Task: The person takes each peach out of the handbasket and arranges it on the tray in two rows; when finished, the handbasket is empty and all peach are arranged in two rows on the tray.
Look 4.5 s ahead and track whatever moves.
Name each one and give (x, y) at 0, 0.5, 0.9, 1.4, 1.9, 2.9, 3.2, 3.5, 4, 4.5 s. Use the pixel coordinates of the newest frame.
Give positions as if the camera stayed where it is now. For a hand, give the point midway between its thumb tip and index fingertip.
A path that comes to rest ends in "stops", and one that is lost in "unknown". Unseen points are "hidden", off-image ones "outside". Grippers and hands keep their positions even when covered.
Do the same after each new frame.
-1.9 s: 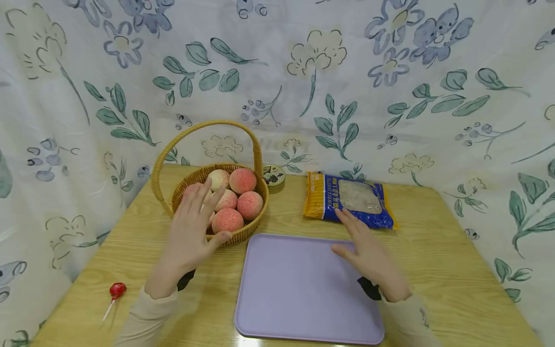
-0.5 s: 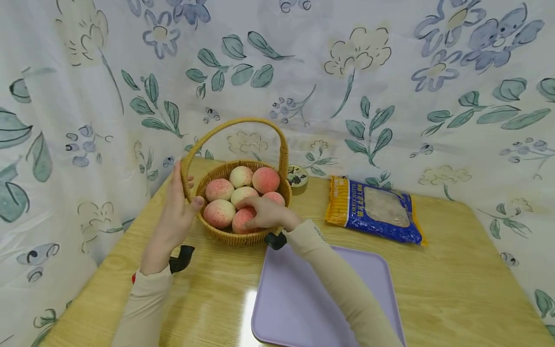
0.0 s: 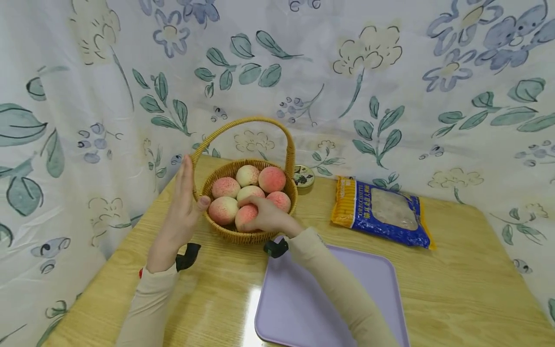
pink and cream peach: (248, 219) (274, 212) (307, 236) (291, 250) (296, 249) (290, 255) stops
right hand: (234, 214) (263, 204) (295, 230) (285, 239) (292, 243) (292, 210) (260, 193) (227, 192) (210, 210) (212, 208)

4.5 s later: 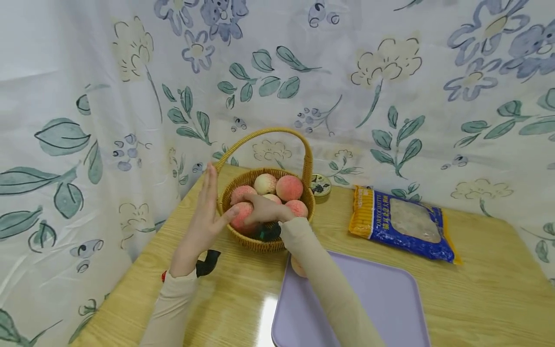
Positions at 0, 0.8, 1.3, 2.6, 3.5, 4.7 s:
pink and cream peach: (243, 216) (312, 210) (346, 234) (340, 262) (341, 267) (341, 267)
right hand: (232, 213) (303, 203) (336, 226) (330, 254) (333, 224) (257, 184)

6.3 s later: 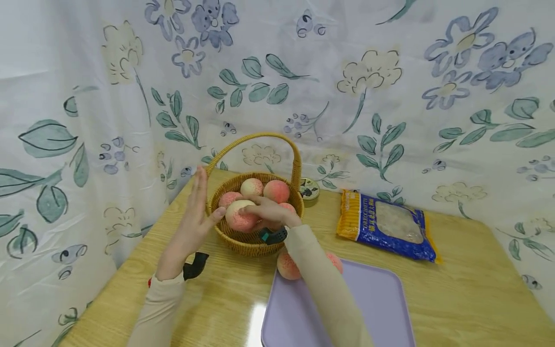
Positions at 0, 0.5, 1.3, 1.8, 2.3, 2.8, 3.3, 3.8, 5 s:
pink and cream peach: (242, 216) (291, 213) (371, 260) (368, 270) stops
pink and cream peach: (287, 209) (287, 209) (287, 209) (287, 209) (287, 209) (287, 209) (287, 209) (266, 227) (344, 211)
right hand: (234, 203) (284, 198) (361, 246) (358, 254) (369, 248) (336, 212) (278, 191) (254, 214) (335, 196)

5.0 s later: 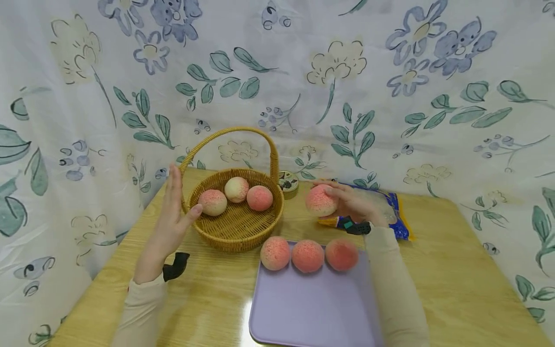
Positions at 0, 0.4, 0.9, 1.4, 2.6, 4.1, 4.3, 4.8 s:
pink and cream peach: (321, 200) (371, 227) (375, 254) (369, 258) stops
right hand: (312, 187) (362, 211) (365, 239) (361, 244) (315, 203) (199, 198) (197, 203) (198, 190)

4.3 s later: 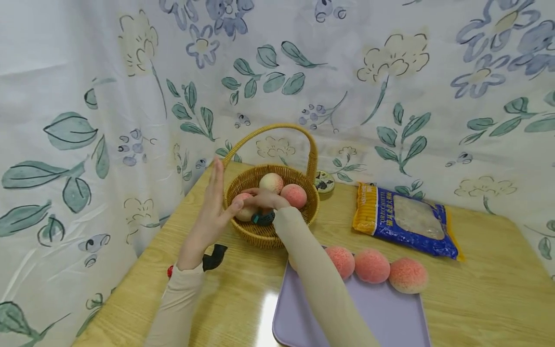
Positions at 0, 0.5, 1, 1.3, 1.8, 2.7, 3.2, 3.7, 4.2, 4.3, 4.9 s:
pink and cream peach: (244, 206) (245, 194) (267, 197) (287, 210) (304, 254) (299, 288) stops
right hand: (233, 197) (236, 184) (258, 186) (277, 199) (290, 243) (286, 285) (293, 285) (294, 282) (300, 234) (296, 216) (277, 172)

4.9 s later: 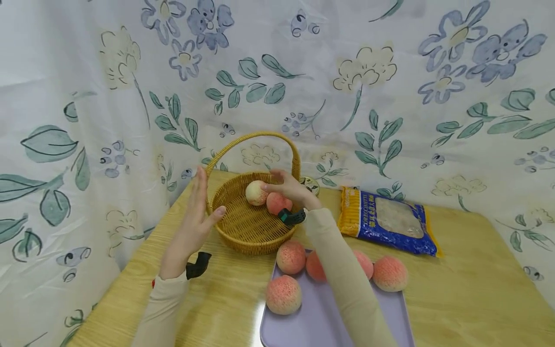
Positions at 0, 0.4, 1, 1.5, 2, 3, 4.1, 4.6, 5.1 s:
pink and cream peach: (278, 202) (278, 202) (275, 203) (273, 199) (281, 203) (310, 256) (321, 299) (320, 306) (320, 306)
right hand: (261, 178) (262, 177) (262, 197) (261, 189) (268, 192) (296, 244) (304, 291) (316, 276) (315, 244)

